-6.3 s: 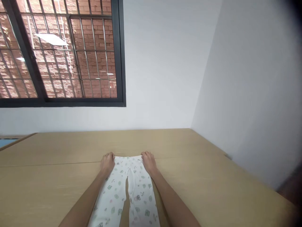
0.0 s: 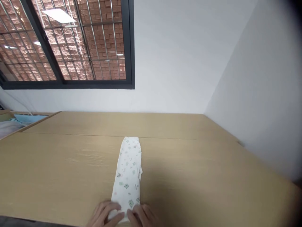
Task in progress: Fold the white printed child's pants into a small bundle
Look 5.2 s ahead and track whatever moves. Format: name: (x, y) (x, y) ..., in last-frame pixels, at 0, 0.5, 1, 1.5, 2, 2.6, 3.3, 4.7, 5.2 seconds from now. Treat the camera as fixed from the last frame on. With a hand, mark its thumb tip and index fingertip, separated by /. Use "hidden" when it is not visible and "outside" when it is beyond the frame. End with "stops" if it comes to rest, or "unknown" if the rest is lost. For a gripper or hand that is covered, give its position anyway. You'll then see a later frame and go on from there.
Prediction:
white printed child's pants: hidden hidden (126, 183) (132, 165) (132, 163) (133, 164) (132, 163) (130, 162) (131, 165)

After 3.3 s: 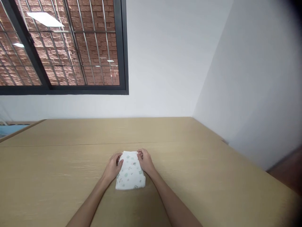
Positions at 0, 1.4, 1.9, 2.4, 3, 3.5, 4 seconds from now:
white printed child's pants: (130, 171) (129, 169) (130, 173) (130, 171) (131, 170) (129, 166) (128, 162)
right hand: (139, 155)/(137, 153) (121, 185)/(115, 172) (130, 163)/(126, 155) (141, 194)/(133, 169) (143, 175)/(140, 174) (137, 158)/(138, 161) (130, 166)/(129, 154)

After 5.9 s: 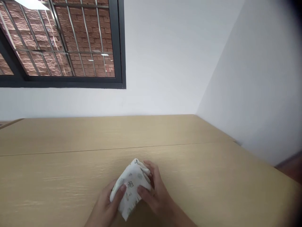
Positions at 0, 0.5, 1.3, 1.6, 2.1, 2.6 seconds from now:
white printed child's pants: (131, 187) (140, 189) (135, 181) (133, 182) (136, 186) (137, 186)
left hand: (125, 186)/(128, 182) (130, 203)/(132, 192) (139, 222)/(141, 220) (142, 224)/(145, 216) (129, 197)/(130, 192) (130, 192)/(128, 193)
right hand: (140, 186)/(145, 164) (148, 176)/(147, 163) (130, 215)/(121, 196) (136, 196)/(130, 177) (142, 177)/(142, 163) (145, 175)/(143, 166)

